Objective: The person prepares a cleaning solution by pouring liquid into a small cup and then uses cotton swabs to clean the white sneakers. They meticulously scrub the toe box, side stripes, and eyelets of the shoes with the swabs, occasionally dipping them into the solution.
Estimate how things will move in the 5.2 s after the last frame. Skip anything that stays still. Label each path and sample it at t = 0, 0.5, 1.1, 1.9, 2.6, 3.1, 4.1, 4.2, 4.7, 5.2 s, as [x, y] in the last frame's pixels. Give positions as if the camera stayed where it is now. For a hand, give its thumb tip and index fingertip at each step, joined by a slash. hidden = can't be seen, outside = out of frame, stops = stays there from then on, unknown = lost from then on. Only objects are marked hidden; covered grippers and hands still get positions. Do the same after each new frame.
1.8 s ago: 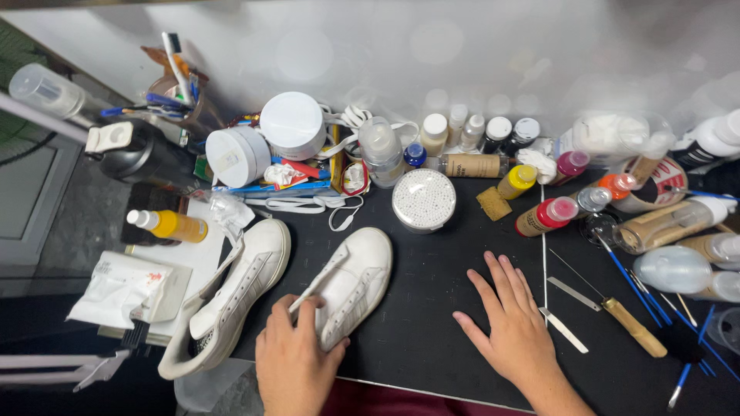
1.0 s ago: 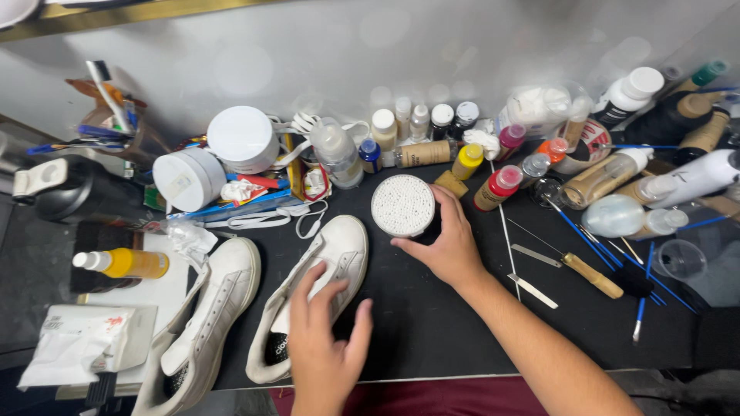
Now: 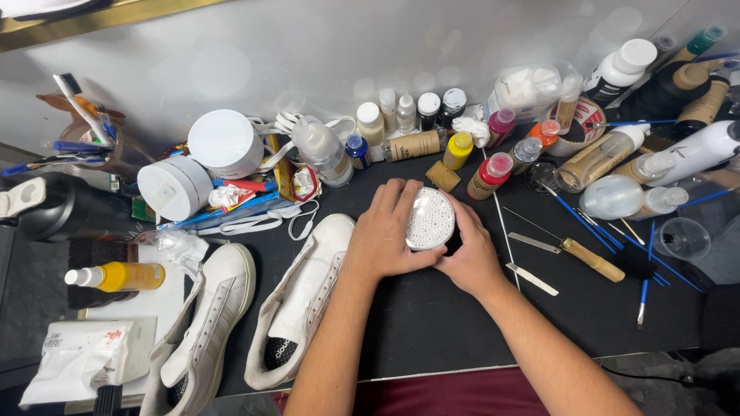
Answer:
round clear tub of cotton swabs: [428, 221] [433, 222] [434, 227] [434, 227] [420, 256] [423, 251] [417, 222] [422, 221] [425, 212] [429, 211]
clear round plastic lid: [427, 218] [432, 220] [432, 226] [431, 226] [416, 258] [419, 253] [352, 222] [356, 213] [369, 180] [392, 158]
left hand: [441, 253]/[418, 182] [435, 260]/[415, 190] [437, 266]/[437, 206] [428, 266]/[435, 208] [435, 264]/[417, 218] [435, 259]/[416, 216] [344, 231]/[345, 224] [344, 217]/[342, 211] [374, 230]/[375, 188] [438, 243]/[406, 205]
right hand: [424, 253]/[442, 191] [423, 254]/[440, 193] [418, 256]/[448, 192] [417, 259]/[441, 195] [408, 274]/[426, 214] [407, 276]/[422, 212] [440, 258]/[452, 219] [438, 259]/[456, 215] [443, 252]/[454, 214] [452, 237]/[459, 217]

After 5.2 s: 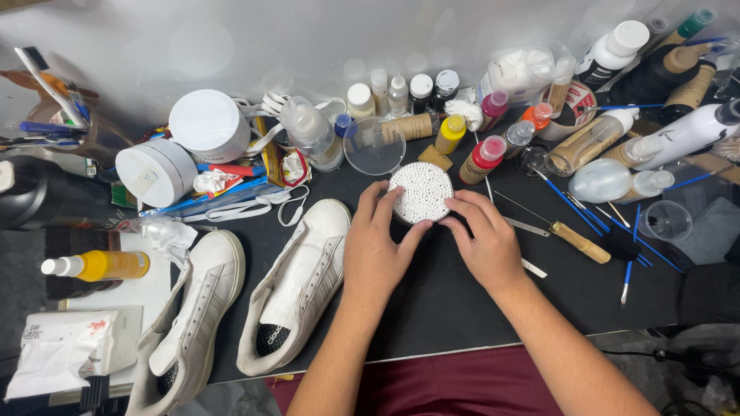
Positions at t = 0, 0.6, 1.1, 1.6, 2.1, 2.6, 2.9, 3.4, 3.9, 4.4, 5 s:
round clear tub of cotton swabs: [420, 194] [405, 198] [406, 198] [408, 194] [416, 190] [421, 184] stops
bunch of wooden cotton swabs: hidden hidden hidden hidden hidden [435, 224] [460, 200] [454, 201] stops
left hand: [430, 225]/[396, 188] [407, 220]/[402, 203] [410, 220]/[400, 205] [413, 213]/[406, 199] [410, 189]/[403, 180] [435, 220]/[430, 210] [413, 189]/[406, 183] [418, 205]/[409, 188] [415, 194]/[408, 190] [441, 201]/[431, 188] [428, 198]/[427, 178]
right hand: [444, 220]/[450, 200] [420, 233]/[423, 217] [417, 234]/[422, 221] [415, 226]/[431, 204] [414, 224]/[433, 197] [432, 232]/[438, 204] [461, 209]/[463, 199] [456, 213]/[460, 190] [436, 221]/[447, 192] [440, 213]/[453, 180] [454, 213]/[457, 190]

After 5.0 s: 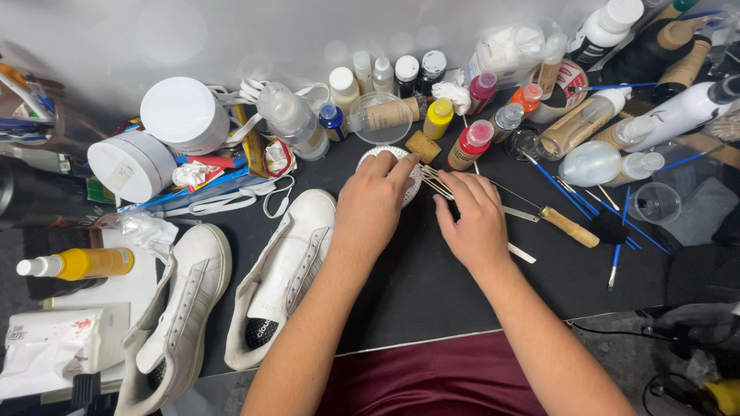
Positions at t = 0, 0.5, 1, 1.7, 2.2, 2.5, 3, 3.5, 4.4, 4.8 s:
round clear tub of cotton swabs: [398, 170] [398, 170] [398, 170] [385, 172] [383, 172] [395, 176] [385, 170] [385, 170] [418, 197] [504, 185]
clear round plastic lid: [380, 118] [380, 118] [380, 118] [380, 118] [380, 118] [380, 118] [380, 118] [380, 118] [413, 196] [494, 183]
left hand: [412, 183]/[411, 163] [406, 180]/[402, 169] [396, 178]/[395, 154] [403, 199]/[406, 177] [403, 197]/[407, 173] [396, 195]/[404, 169] [422, 183]/[412, 173] [376, 147]/[353, 145] [412, 243]/[421, 207] [481, 233]/[505, 200]
right hand: [439, 198]/[442, 174] [428, 200]/[435, 173] [445, 183]/[444, 171] [410, 213]/[419, 162] [407, 210]/[421, 163] [406, 215]/[421, 161] [427, 188]/[426, 171] [433, 189]/[437, 167] [416, 240]/[438, 186] [466, 229]/[517, 181]

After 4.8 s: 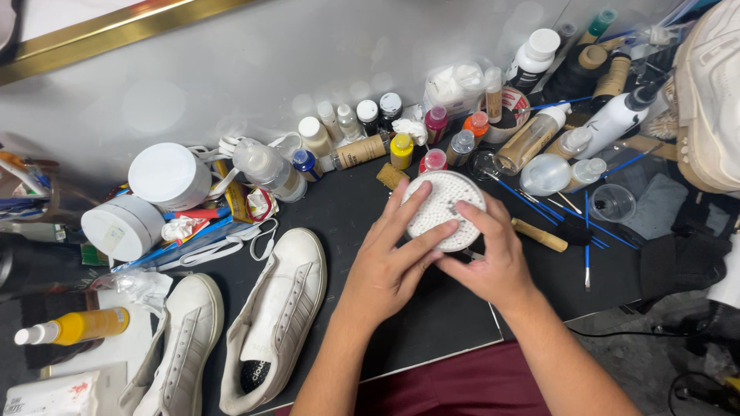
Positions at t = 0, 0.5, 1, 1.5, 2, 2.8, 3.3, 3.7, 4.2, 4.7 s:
round clear tub of cotton swabs: [443, 211] [531, 116] [535, 107] [521, 113] stops
clear round plastic lid: [444, 210] [537, 108] [542, 98] [526, 104] stops
large clear capped pump bottle: [271, 171] [271, 171] [271, 171] [271, 171] [271, 171] [276, 185] [314, 198] [317, 206] [271, 193] [267, 189]
small clear plastic cup: [612, 203] [612, 203] [612, 203] [612, 203] [612, 203] [612, 203] [612, 203] [612, 203] [612, 203] [582, 171]
white laceless sneaker: [275, 319] [275, 319] [275, 319] [267, 312] [272, 319] [260, 312] stops
left hand: [440, 256]/[453, 225] [368, 242]/[369, 231] [332, 325]/[326, 306] [284, 358]/[248, 345] [292, 359]/[264, 342] [286, 358]/[255, 352] [320, 260]/[287, 208] [320, 217]/[315, 173] [270, 203]/[264, 155] [263, 197]/[258, 145]
right hand: [432, 254]/[464, 206] [497, 153]/[554, 115] [505, 145]/[555, 102] [400, 233]/[399, 218] [311, 218]/[307, 193] [258, 215]/[252, 163] [307, 224]/[312, 177] [500, 204]/[504, 191] [529, 190]/[533, 187] [557, 195]/[553, 185]

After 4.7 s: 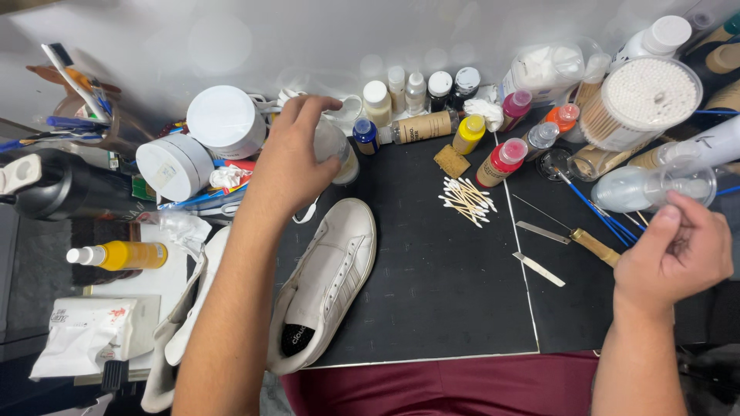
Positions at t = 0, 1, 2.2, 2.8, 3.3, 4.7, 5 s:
small clear plastic cup: [682, 185] [410, 175] stops
small clear spray bottle: [415, 92] [420, 86] [458, 186] [428, 159] [435, 164] stops
left hand: [331, 159]/[336, 101] [418, 63]/[407, 62] [414, 192]/[377, 153] [411, 193]/[373, 156] stops
right hand: [667, 211]/[663, 199] [428, 177]/[431, 156] [449, 189]/[460, 171] [410, 171]/[419, 141] [415, 173]/[427, 152] stops

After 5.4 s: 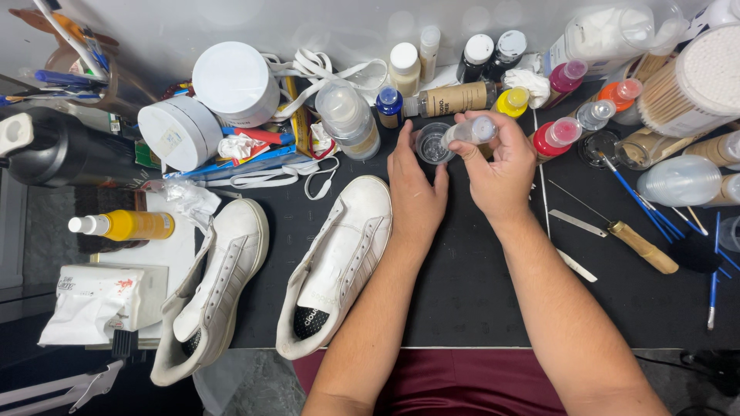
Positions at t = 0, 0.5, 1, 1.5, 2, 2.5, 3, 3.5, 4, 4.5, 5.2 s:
large clear capped pump bottle: [348, 120] [348, 120] [348, 120] [348, 120] [348, 120] [348, 120] [348, 120] [348, 120] [348, 120] [348, 120] [336, 109]
small clear spray bottle: [473, 132] [476, 134] [477, 133] [475, 134] [469, 141] [470, 179] [460, 182] [456, 60] [434, 51] [428, 55] [428, 55]
left hand: [442, 166]/[406, 123] [443, 165]/[407, 121] [443, 165]/[406, 120] [443, 165]/[405, 120] [444, 166]/[402, 121] [441, 168]/[400, 122] [441, 167]/[397, 122] [440, 168]/[395, 122] [438, 165]/[393, 119] [436, 171]/[398, 124] [339, 186]/[322, 164]
right hand: [452, 140]/[471, 116] [454, 138]/[472, 122] [454, 137]/[473, 121] [453, 136]/[472, 120] [451, 147]/[485, 115] [457, 181]/[492, 168] [459, 187]/[478, 198] [452, 74]/[477, 34] [440, 62]/[463, 29] [438, 68]/[468, 17] [343, 150]/[352, 83]

